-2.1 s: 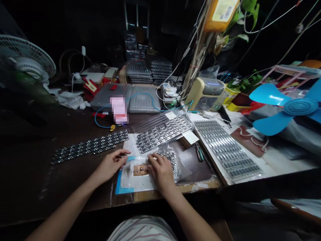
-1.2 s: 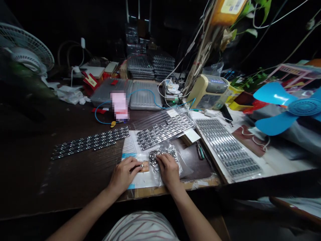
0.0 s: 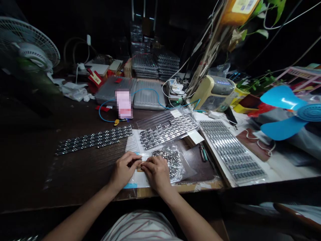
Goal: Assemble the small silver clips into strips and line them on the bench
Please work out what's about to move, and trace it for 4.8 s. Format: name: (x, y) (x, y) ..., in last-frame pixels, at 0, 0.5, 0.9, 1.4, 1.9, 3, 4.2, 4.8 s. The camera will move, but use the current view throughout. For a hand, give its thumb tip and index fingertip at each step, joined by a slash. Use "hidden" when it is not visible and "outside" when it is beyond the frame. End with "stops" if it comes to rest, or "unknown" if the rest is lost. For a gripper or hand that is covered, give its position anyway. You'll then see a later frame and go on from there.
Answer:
small dark metal clip piece: (139, 159) (139, 159) (148, 164) (140, 154) (133, 144) hidden hidden hidden
left hand: (140, 159)/(142, 158) (140, 160)/(142, 158) (149, 163)/(151, 161) (150, 165)/(152, 165) (136, 145)/(138, 143) (138, 132)/(139, 131) (144, 165)/(146, 163) (142, 164)/(146, 162)
right hand: (143, 166)/(142, 165) (150, 163)/(148, 157) (159, 160)/(158, 160) (162, 159)/(159, 158) (162, 161)/(157, 159) (145, 165)/(144, 162) (163, 159)/(159, 158) (152, 163)/(153, 164)

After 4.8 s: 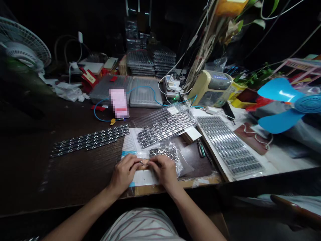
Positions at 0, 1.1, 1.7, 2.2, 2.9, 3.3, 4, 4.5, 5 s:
small dark metal clip piece: hidden hidden hidden hidden hidden (133, 161) (140, 164) (137, 159) (136, 159)
left hand: (139, 162)/(142, 160) (148, 164)/(150, 162) (141, 154)/(145, 153) (118, 139)/(119, 138) (135, 133)/(136, 133) (135, 162)/(137, 159) (141, 164)/(143, 164) (137, 159)/(140, 158) (137, 158)/(139, 158)
right hand: (149, 161)/(150, 162) (155, 159)/(156, 157) (160, 157)/(156, 155) (142, 164)/(142, 164) (148, 162)/(146, 155) (157, 160)/(155, 159) (159, 156)/(155, 154) (140, 164)/(140, 163) (155, 161)/(153, 156)

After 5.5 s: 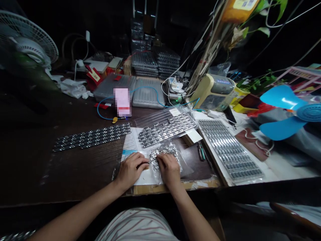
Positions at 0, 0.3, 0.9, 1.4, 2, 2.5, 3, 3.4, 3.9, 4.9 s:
small dark metal clip piece: hidden hidden hidden hidden (132, 150) (140, 162) (140, 163) (136, 157) hidden hidden
left hand: (147, 164)/(150, 162) (147, 163)/(150, 163) (128, 135)/(128, 136) (133, 133)/(133, 134) (133, 150)/(138, 149) (141, 163)/(143, 162) (140, 162)/(142, 162) (136, 157)/(137, 157) (146, 161)/(149, 160) (130, 134)/(131, 134)
right hand: (159, 158)/(156, 156) (161, 159)/(156, 156) (143, 164)/(143, 164) (145, 162)/(143, 157) (156, 158)/(154, 158) (158, 157)/(155, 157) (155, 158)/(152, 157) (140, 163)/(140, 161) (157, 159)/(155, 159) (159, 159)/(157, 159)

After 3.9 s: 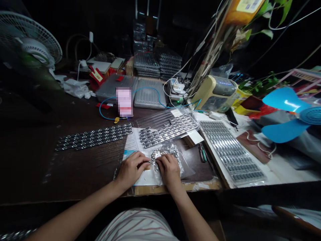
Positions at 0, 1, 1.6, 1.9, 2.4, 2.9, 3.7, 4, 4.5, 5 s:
small dark metal clip piece: hidden hidden hidden hidden (136, 159) (142, 163) (137, 157) (137, 155) hidden hidden
left hand: (148, 162)/(150, 160) (131, 135)/(133, 135) (138, 130)/(138, 131) (140, 129)/(140, 129) (137, 160)/(140, 158) (142, 164)/(145, 162) (137, 158)/(139, 156) (138, 155)/(141, 154) (149, 164)/(152, 162) (148, 161)/(151, 161)
right hand: (158, 159)/(157, 160) (161, 159)/(158, 159) (141, 164)/(141, 164) (148, 161)/(146, 155) (156, 159)/(154, 158) (160, 158)/(156, 156) (148, 162)/(146, 156) (158, 163)/(155, 161) (162, 157)/(160, 159) (163, 158)/(158, 154)

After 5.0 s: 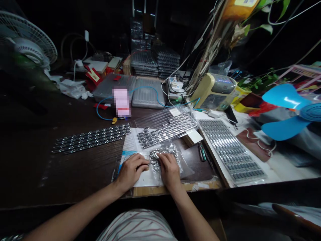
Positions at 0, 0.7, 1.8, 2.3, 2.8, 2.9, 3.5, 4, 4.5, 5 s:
small dark metal clip piece: hidden hidden (139, 163) (140, 164) (135, 158) (135, 158) hidden hidden hidden hidden
left hand: (146, 162)/(149, 162) (124, 136)/(126, 136) (140, 164)/(142, 162) (141, 165)/(143, 164) (136, 158)/(138, 158) (136, 158)/(138, 157) (147, 165)/(149, 164) (143, 158)/(146, 157) (123, 136)/(125, 136) (140, 130)/(140, 131)
right hand: (161, 159)/(156, 155) (141, 165)/(140, 164) (159, 159)/(155, 156) (158, 159)/(155, 158) (141, 164)/(140, 161) (147, 162)/(146, 156) (159, 159)/(156, 156) (162, 161)/(157, 157) (145, 164)/(142, 164) (142, 164)/(140, 164)

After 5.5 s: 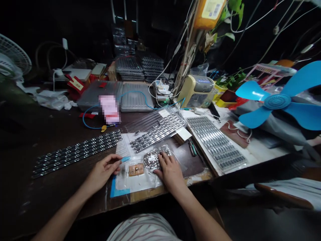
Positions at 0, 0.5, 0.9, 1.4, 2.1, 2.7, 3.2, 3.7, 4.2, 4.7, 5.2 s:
small dark metal clip piece: hidden (134, 168) (134, 169) (131, 166) (130, 161) (127, 154) (124, 149) hidden hidden hidden hidden
left hand: (122, 161)/(122, 158) (133, 168)/(136, 166) (135, 169)/(137, 168) (131, 166)/(133, 164) (132, 161)/(134, 160) (141, 168)/(144, 167) (128, 148)/(130, 147) (123, 138)/(125, 138) (132, 132)/(133, 132) (132, 167)/(134, 166) (136, 169)/(138, 168)
right hand: (155, 167)/(155, 155) (151, 159)/(150, 160) (155, 159)/(150, 156) (133, 169)/(134, 168) (150, 160)/(148, 156) (152, 158)/(150, 159) (148, 162)/(146, 163) (134, 169)/(134, 169) (151, 164)/(149, 158) (152, 160)/(149, 159) (153, 159)/(148, 157)

